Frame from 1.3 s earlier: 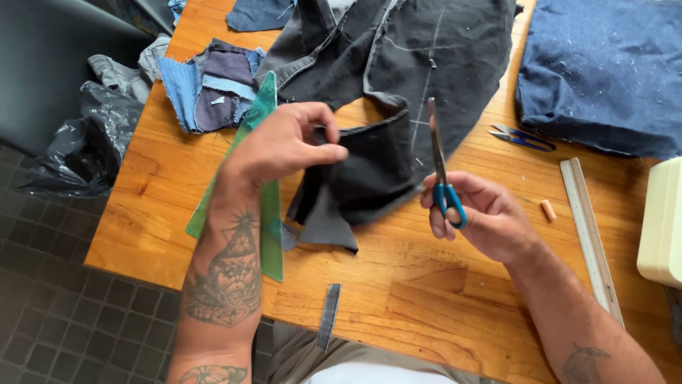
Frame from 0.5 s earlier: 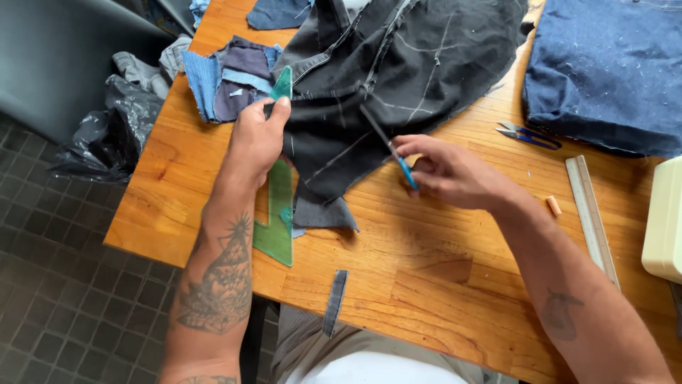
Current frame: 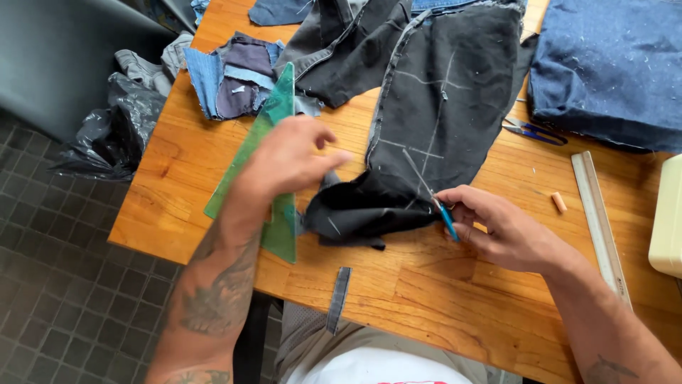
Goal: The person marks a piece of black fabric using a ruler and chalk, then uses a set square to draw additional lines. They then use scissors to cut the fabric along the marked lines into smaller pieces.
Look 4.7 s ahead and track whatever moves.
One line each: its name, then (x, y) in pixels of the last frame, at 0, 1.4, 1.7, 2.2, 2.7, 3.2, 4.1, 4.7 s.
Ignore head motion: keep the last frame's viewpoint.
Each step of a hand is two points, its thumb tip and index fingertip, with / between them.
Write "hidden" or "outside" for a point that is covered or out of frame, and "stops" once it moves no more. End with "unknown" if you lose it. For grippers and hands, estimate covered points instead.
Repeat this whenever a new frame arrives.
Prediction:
blue-handled scissors: (437, 203) (473, 326) (446, 343) (456, 327) (457, 313) (461, 307) (469, 307) (475, 311)
large chalk-marked black fabric: (437, 128) (459, 156) (464, 160) (468, 161) (472, 164) (473, 165) (480, 172) (481, 173)
left hand: (351, 159)/(337, 152) (446, 246)/(454, 268) (442, 242)/(448, 261) (460, 251)/(474, 249) (463, 257)/(478, 273) (463, 261)/(472, 275) (469, 273)/(461, 314) (473, 284)/(453, 325)
right hand: (453, 225)/(434, 205) (484, 381)/(454, 339) outside/(428, 356) (459, 374)/(434, 336) (451, 349)/(435, 321) (456, 341)/(434, 316) (469, 346)/(437, 319) (476, 353)/(445, 319)

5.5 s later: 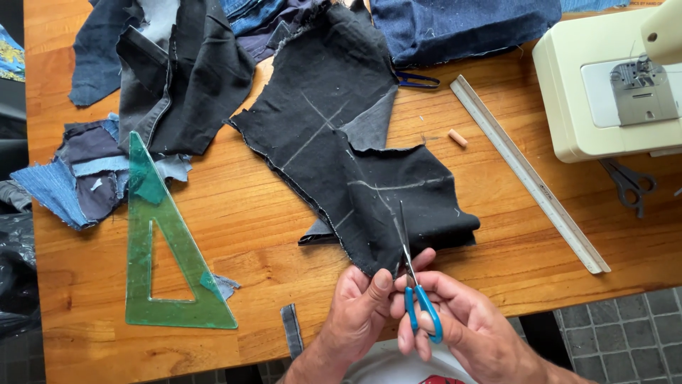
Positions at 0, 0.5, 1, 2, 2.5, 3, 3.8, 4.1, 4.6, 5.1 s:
blue-handled scissors: (411, 275) (411, 267) (412, 256) (419, 239) (421, 225) (425, 210) (422, 196) (425, 189) (417, 168) (432, 147)
left hand: (386, 275)/(407, 302) (384, 278)/(399, 300) (385, 284)/(399, 296) (386, 290)/(412, 275) (387, 289)/(419, 255) (385, 290)/(415, 253) (385, 290)/(413, 240) (388, 292)/(416, 251) (387, 283)/(414, 249) (396, 283)/(424, 261)
right hand: (434, 320)/(396, 285) (428, 312)/(398, 282) (428, 297)/(398, 269) (434, 281)/(405, 250) (435, 267)/(408, 235) (436, 254)/(411, 220) (430, 237)/(411, 208) (432, 228)/(413, 204) (421, 200)/(406, 181) (426, 185)/(416, 160)

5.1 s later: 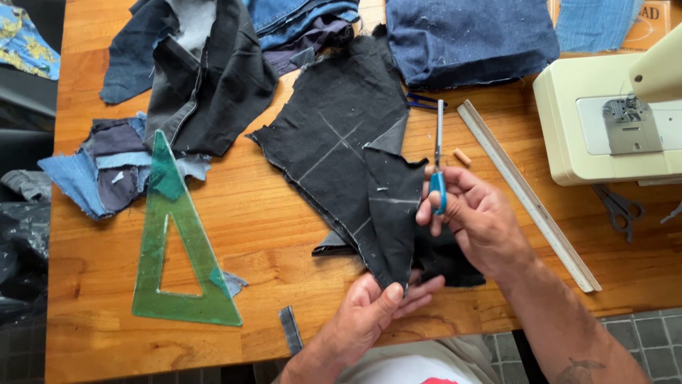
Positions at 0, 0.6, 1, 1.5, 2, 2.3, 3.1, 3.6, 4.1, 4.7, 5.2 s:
blue-handled scissors: (438, 165) (447, 188) (478, 130) (420, 209) (425, 229) (416, 187) (421, 343) (408, 344) (398, 324) (391, 321) (393, 318)
large chalk-marked black fabric: (354, 162) (351, 151) (302, 137) (310, 214) (313, 224) (307, 209) (322, 221) (321, 218) (321, 223) stops
left hand: (400, 289)/(426, 271) (368, 188)/(408, 202) (291, 169)/(288, 194) (340, 261)/(330, 274) (350, 270)/(358, 273) (351, 251)/(362, 251) (373, 275)/(374, 301) (379, 275)/(386, 293) (373, 281)/(371, 311) (372, 282)/(363, 321) (376, 289)/(376, 324)
right hand: (432, 200)/(422, 177) (462, 235)/(429, 201) (476, 179)/(453, 142) (425, 224)/(412, 215) (445, 246)/(420, 242) (422, 208)/(407, 200) outside/(412, 347) outside/(398, 356) (403, 365)/(386, 339) (401, 361)/(381, 334) (402, 355)/(380, 331)

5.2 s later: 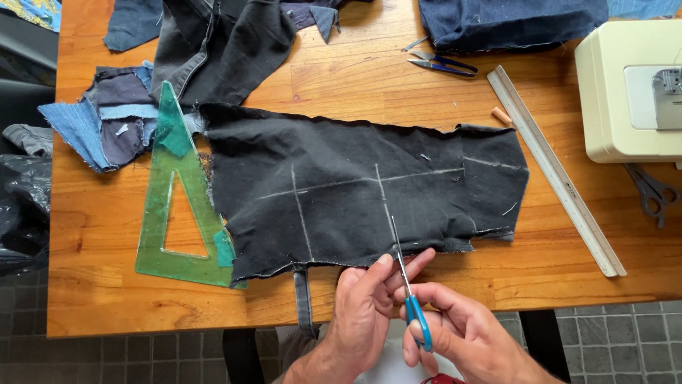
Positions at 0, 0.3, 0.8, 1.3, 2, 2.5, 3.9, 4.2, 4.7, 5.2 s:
blue-handled scissors: (408, 288) (407, 278) (411, 273) (410, 262) (405, 231) (403, 208) (398, 147) (396, 135) (391, 119) (390, 111)
large chalk-marked black fabric: (339, 190) (338, 190) (341, 191) (342, 191) (336, 191) (336, 190) (332, 183) (333, 181) (333, 181) (316, 185)
left hand: (392, 258)/(389, 293) (390, 260)/(414, 299) (393, 264)/(437, 277) (395, 267)/(422, 309) (396, 266)/(412, 307) (397, 267)/(401, 286) (394, 264)/(421, 243) (393, 263)/(417, 244) (392, 265)/(393, 272) (392, 261)/(417, 247)
right hand: (417, 325)/(393, 301) (418, 313)/(392, 295) (424, 308)/(397, 289) (423, 298)/(395, 276) (415, 267)/(392, 245) (410, 239)/(390, 224) (401, 171)/(388, 167) (399, 157)/(385, 155) (394, 143)/(388, 139) (388, 132)/(381, 128)

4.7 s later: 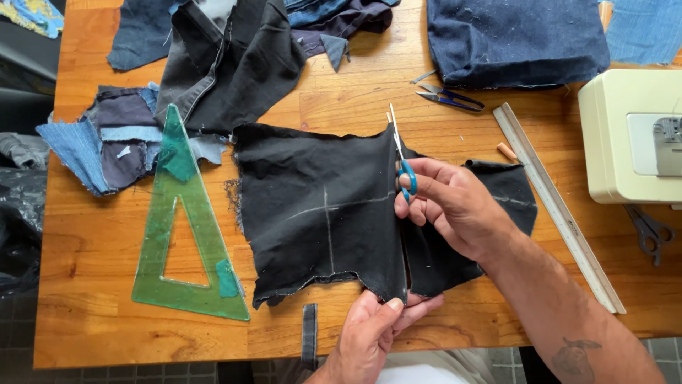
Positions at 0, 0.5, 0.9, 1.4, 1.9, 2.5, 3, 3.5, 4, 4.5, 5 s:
blue-handled scissors: (401, 156) (399, 147) (440, 179) (458, 223) (473, 190) (458, 247) (432, 345) (425, 333) (412, 319) (410, 319) (412, 306)
large chalk-marked black fabric: (339, 211) (322, 216) (326, 216) (334, 214) (353, 187) (366, 189) (370, 190) (370, 195) (371, 198) stops
rectangular black fabric piece: hidden (441, 262) (433, 256) (486, 199) stops
left hand: (397, 300)/(398, 306) (399, 298)/(422, 283) (401, 291)/(381, 307) (431, 278)/(433, 299) (332, 229)/(347, 238) (381, 254)/(386, 255) (395, 264)/(409, 289) (395, 271)/(398, 292) (388, 273)/(390, 304) (387, 277)/(401, 304) (392, 282)/(404, 336)
right hand: (404, 180)/(397, 174) (398, 168)/(390, 162) (436, 197)/(431, 182) (458, 270)/(440, 220) (470, 235)/(457, 190) (463, 290)/(446, 246) outside/(419, 362) (445, 379)/(408, 345) (427, 354)/(397, 333) (422, 361)/(394, 329) (422, 343)/(392, 318)

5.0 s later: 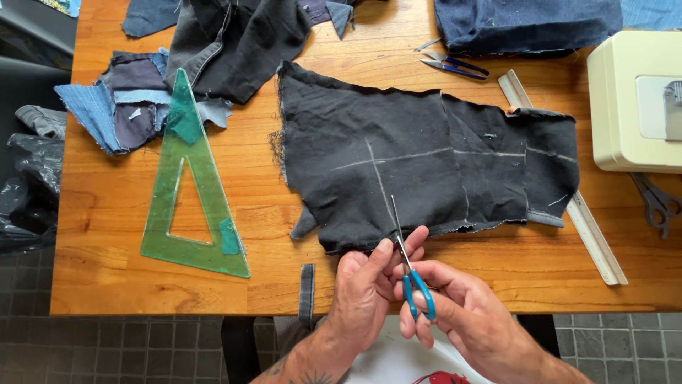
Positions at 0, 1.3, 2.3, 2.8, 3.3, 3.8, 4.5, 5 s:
blue-handled scissors: (408, 263) (404, 228) (396, 204) (390, 192) (375, 170) (374, 150) (372, 136) (368, 133)
large chalk-marked black fabric: (370, 160) (367, 164) (361, 166) (356, 169) (349, 166) (352, 165) (352, 168) (348, 164)
left hand: (389, 240)/(398, 290) (393, 253)/(417, 278) (388, 259)/(420, 270) (386, 264)/(421, 249) (385, 263)/(412, 243) (387, 265)/(403, 278) (389, 272)/(407, 276) (388, 271)/(387, 287)
right hand: (416, 296)/(389, 277) (416, 258)/(393, 243) (406, 232)/(387, 215) (400, 222)/(382, 204) (386, 194)/(369, 185) (377, 172)/(367, 169) (373, 156)/(365, 152) (372, 154)/(365, 154)

